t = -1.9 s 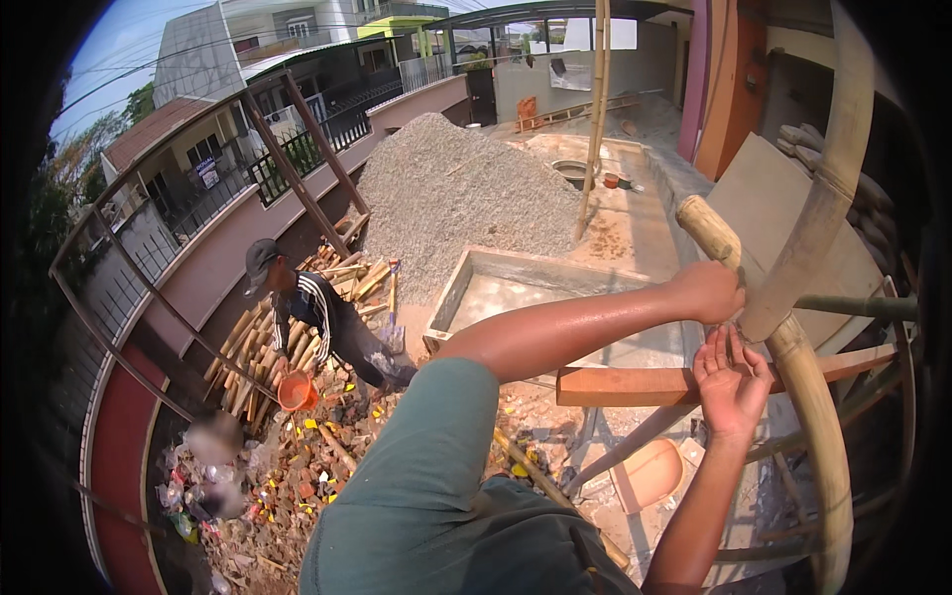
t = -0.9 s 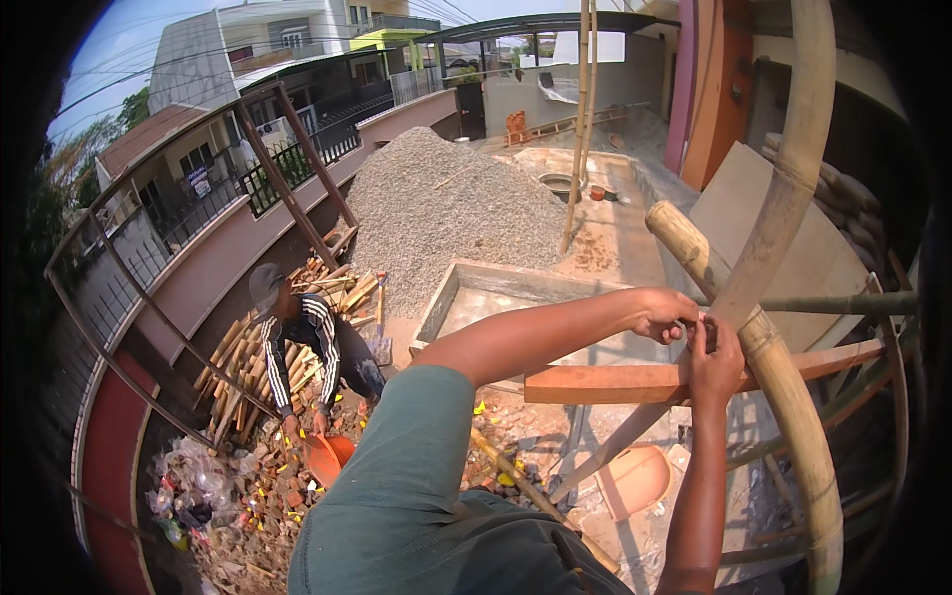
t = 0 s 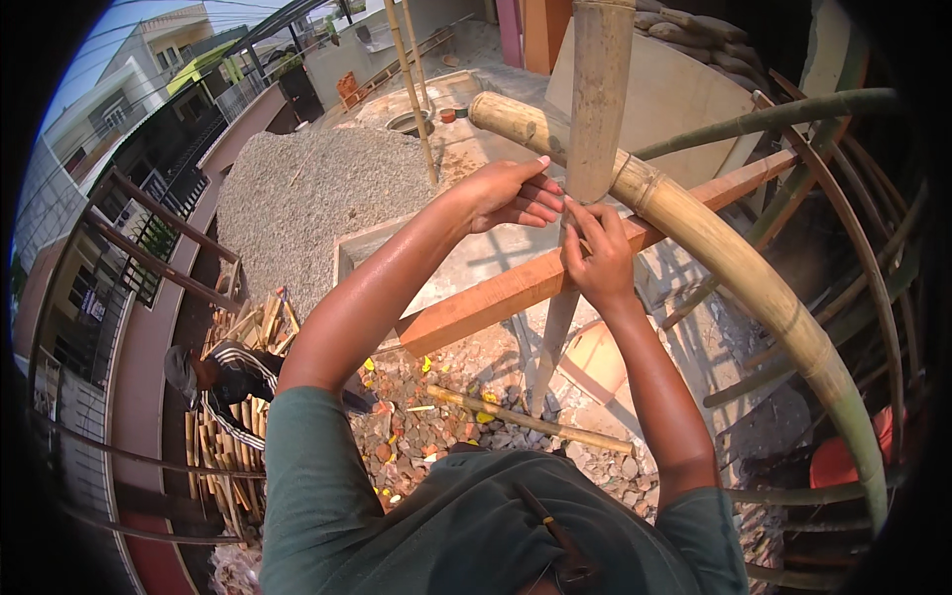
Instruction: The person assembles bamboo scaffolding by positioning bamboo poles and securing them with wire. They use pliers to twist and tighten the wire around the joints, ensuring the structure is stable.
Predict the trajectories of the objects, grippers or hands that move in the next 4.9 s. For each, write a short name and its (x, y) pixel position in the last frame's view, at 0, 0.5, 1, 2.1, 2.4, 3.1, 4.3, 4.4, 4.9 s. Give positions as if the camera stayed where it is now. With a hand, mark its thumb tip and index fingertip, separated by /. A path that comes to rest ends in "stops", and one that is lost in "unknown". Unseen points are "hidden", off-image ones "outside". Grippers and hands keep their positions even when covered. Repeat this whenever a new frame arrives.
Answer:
black pliers with yellow-banded handles: (552, 527) (552, 527) (545, 462) (634, 463) (737, 420) (587, 422) (553, 509) (550, 516) (537, 506)
thin binding wire: (567, 199) (581, 210) (582, 227) stops
left hand: (545, 160)/(556, 190) (556, 182)/(567, 192) (520, 461)/(546, 433) (588, 496)/(635, 455) (647, 471)/(691, 430) (565, 391)/(567, 383) (504, 312)/(535, 318) (494, 309)/(519, 326) (454, 360)/(459, 380)
right hand: (574, 231)/(572, 200) (590, 263)/(581, 232) (612, 522)/(585, 537) (732, 490)/(716, 487) (826, 355)/(812, 378) (596, 375)/(578, 390) (514, 523)/(513, 504) (512, 523)/(511, 503) (512, 498)/(515, 482)

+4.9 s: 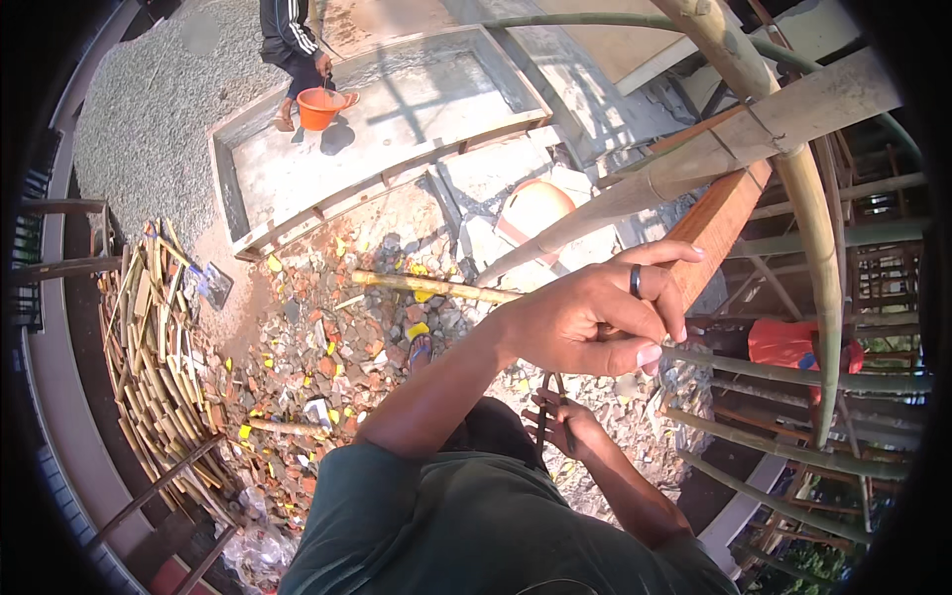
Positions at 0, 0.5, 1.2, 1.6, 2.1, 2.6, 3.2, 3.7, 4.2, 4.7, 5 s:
black pliers with yellow-banded handles: (552, 405) (779, 341) (794, 247) (793, 232) (782, 236) (766, 251) (750, 231) (724, 224) (732, 243) (758, 241) (760, 230)
thin binding wire: (729, 152) (729, 152) (729, 152) (729, 152) (741, 149) (740, 162) (734, 146) (734, 131) (712, 143) (745, 162) (734, 145)
left hand: (653, 357)/(639, 372) (603, 393)/(613, 377) (637, 399)/(628, 386) (638, 398)/(632, 386) (640, 383)/(635, 380) (644, 356)/(635, 362) (616, 123)/(652, 175) (755, 158)/(748, 190) (756, 175)/(753, 186) (785, 197)/(778, 212) (780, 173)/(769, 197)
right hand: (557, 418)/(541, 392) (781, 403)/(762, 327) (820, 288)/(780, 235) (817, 267)/(787, 226) (786, 260)/(781, 249) (748, 265)/(747, 290) (765, 226)/(751, 234) (766, 215)/(756, 220) (765, 269)/(719, 275) (739, 266)/(750, 282) (756, 254)/(759, 266)

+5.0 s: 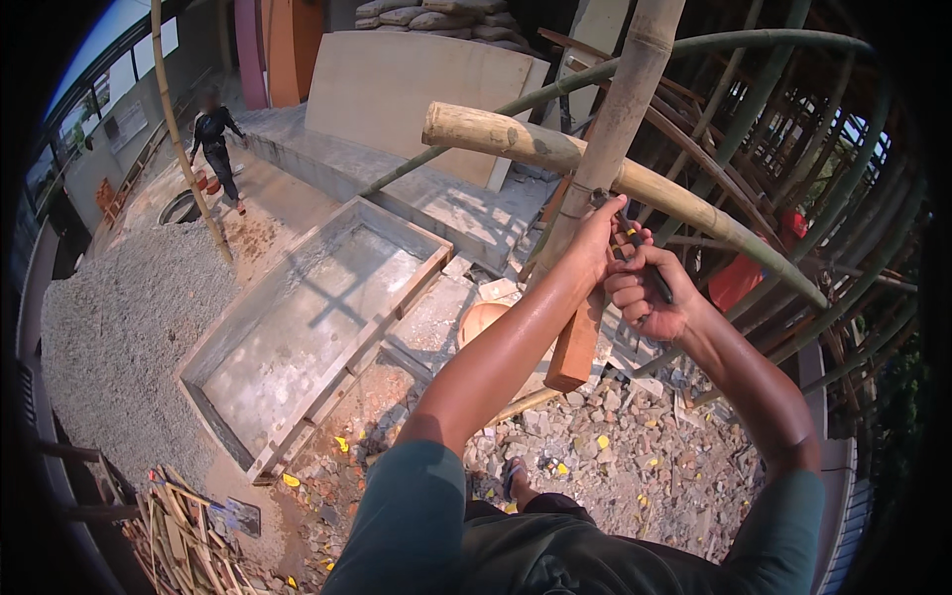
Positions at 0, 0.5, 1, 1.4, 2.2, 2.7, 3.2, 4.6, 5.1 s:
black pliers with yellow-banded handles: (628, 241) (624, 249) (631, 240) (632, 253) (642, 227) (651, 242) (661, 234) (654, 230) (644, 235)
left hand: (620, 192)/(625, 211) (618, 192)/(621, 206) (628, 187)/(633, 208) (630, 197)/(628, 204) (628, 181)/(632, 191) (630, 194)/(637, 203) (636, 189)/(639, 204) (622, 173)/(633, 189) (638, 296)/(634, 292)
right hand: (629, 262)/(637, 266) (632, 286)/(652, 241) (635, 265)/(634, 264) (644, 276)/(645, 267) (667, 258)/(674, 237) (667, 272)/(675, 249) (674, 274)/(672, 272) (677, 260)/(681, 235) (656, 270)/(652, 267)

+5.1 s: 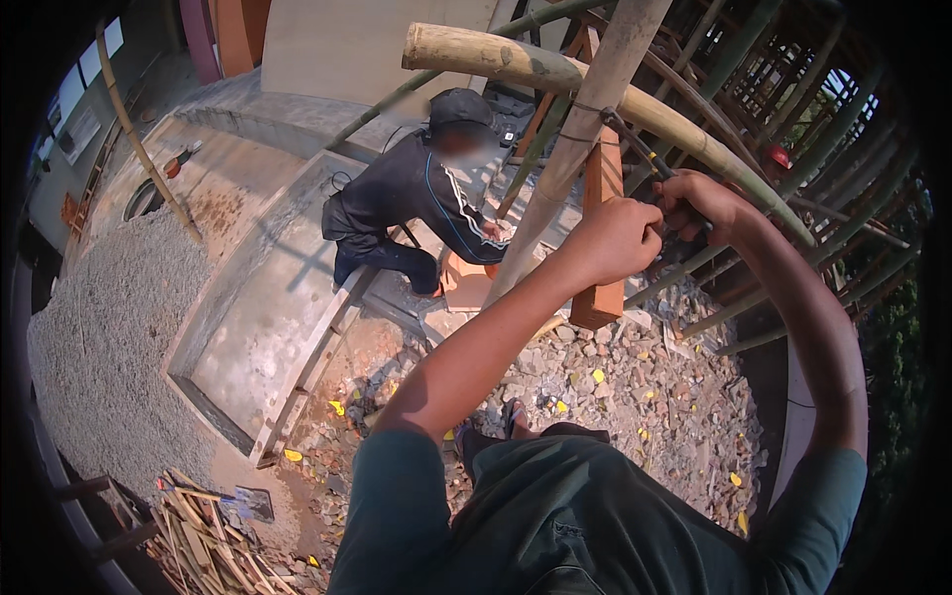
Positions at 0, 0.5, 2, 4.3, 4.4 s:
black pliers with yellow-banded handles: (652, 164) (637, 182) (647, 179) hidden hidden
left hand: (653, 227)/(646, 223) (625, 242)/(626, 251) (625, 264)/(623, 264) (665, 251)/(663, 250) (658, 248)/(658, 247)
right hand: (667, 200)/(661, 197) (661, 208)/(636, 207) (690, 198)/(645, 177) (644, 175)/(651, 182) (639, 171)/(646, 176)

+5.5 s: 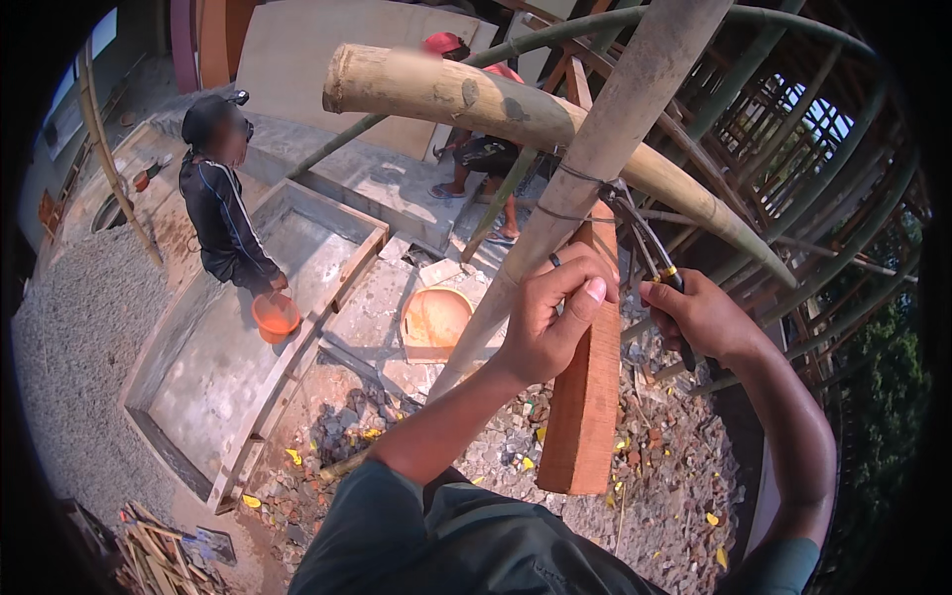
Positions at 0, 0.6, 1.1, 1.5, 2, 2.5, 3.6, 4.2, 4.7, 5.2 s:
black pliers with yellow-banded handles: (654, 265) (652, 268) (655, 271) (663, 260) (678, 292) (686, 290) (699, 289) (705, 288) (664, 238) (638, 284)
thin binding wire: (588, 196) (590, 196) (587, 200) (609, 194) (590, 190) (590, 177) (590, 181) (601, 185) (581, 189) (566, 194)
left hand: (604, 284)/(610, 299) (621, 374)/(607, 374) (601, 219)/(627, 235) (631, 265)/(611, 171) (680, 270)/(683, 253) (662, 264)/(684, 250) (679, 284)/(700, 255) (672, 278)/(700, 256) (561, 101)/(522, 84) (521, 159)/(513, 82)
right hand: (644, 284)/(656, 314) (643, 298)/(652, 316) (642, 315)/(653, 318) (657, 306)/(667, 302) (662, 292)/(669, 316) (697, 316)/(720, 286) (713, 299)/(702, 309) (719, 338)/(744, 248) (724, 273)/(716, 219) (676, 306)/(692, 315)

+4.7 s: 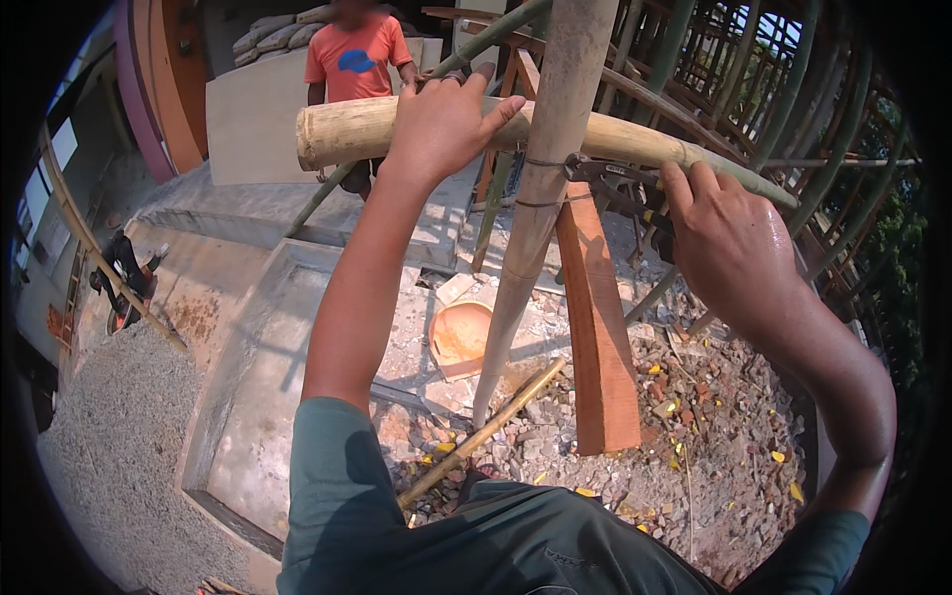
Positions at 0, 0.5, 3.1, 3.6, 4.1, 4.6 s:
black pliers with yellow-banded handles: (640, 201) (632, 250) (434, 342) (471, 264) (428, 279) (463, 251)
left hand: (511, 103)/(472, 97) (492, 166)/(464, 98) unknown
right hand: (704, 217)/(683, 168) (674, 260)/(692, 265) (430, 351)/(437, 356) (463, 278)/(465, 280) (423, 283)/(424, 279) (450, 248)/(456, 249)

